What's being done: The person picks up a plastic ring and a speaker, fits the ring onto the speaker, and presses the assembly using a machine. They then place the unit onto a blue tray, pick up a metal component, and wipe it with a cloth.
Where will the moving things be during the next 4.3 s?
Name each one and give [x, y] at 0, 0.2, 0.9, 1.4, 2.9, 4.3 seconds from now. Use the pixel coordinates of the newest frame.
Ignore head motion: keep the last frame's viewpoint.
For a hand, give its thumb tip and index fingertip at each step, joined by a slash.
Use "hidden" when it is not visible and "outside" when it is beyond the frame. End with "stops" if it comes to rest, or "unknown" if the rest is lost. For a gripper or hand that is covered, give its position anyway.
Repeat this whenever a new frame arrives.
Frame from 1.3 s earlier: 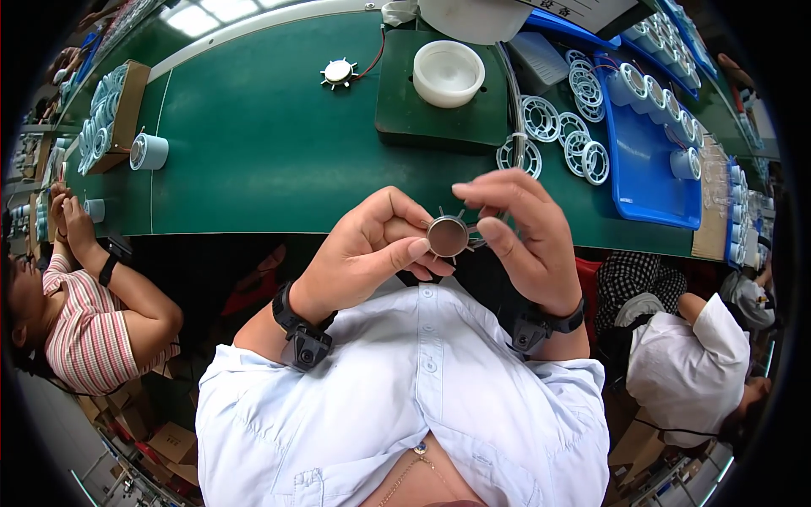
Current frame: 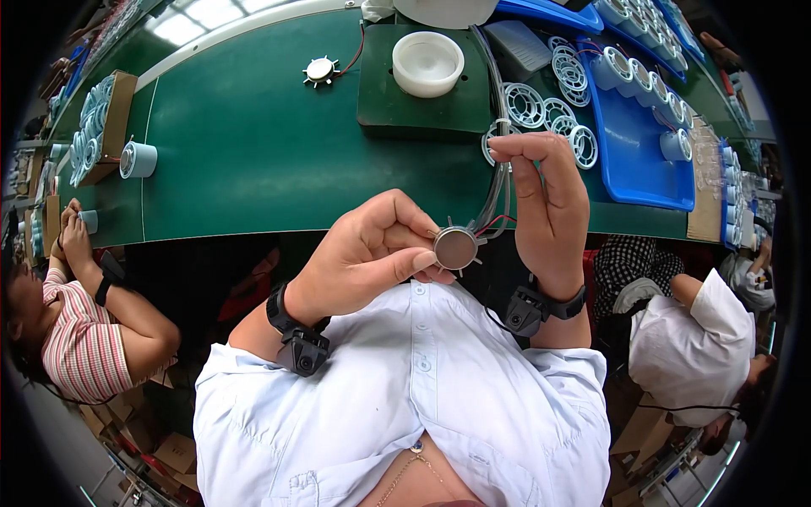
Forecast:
round spoked metal component with red wire: [455, 248] [455, 245] [458, 237] [461, 232] [351, 217] hidden
white cloth: hidden hidden hidden hidden [644, 93] [456, 235]
left hand: [427, 253]/[429, 237] [426, 252]/[428, 237] [448, 241]/[455, 220] [434, 236]/[437, 223] [329, 195]/[347, 180] [437, 258]/[451, 204]
right hand: [514, 157]/[497, 147] [538, 180]/[517, 169] [552, 170]/[490, 136] [644, 156]/[621, 130] [675, 68]/[662, 39] [445, 231]/[461, 214]

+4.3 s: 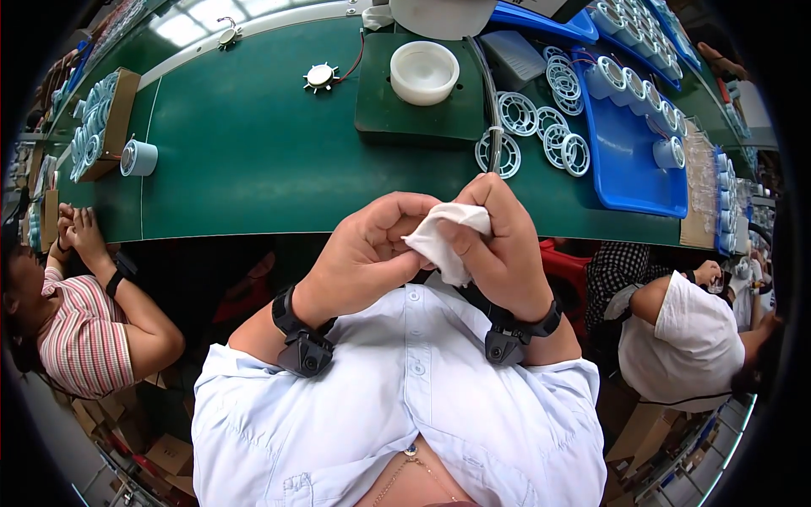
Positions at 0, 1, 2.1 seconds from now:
white cloth: [447, 238] [472, 240] [460, 241]
right hand: [437, 235]/[453, 218] [479, 224]/[485, 203] [434, 236]/[436, 211]

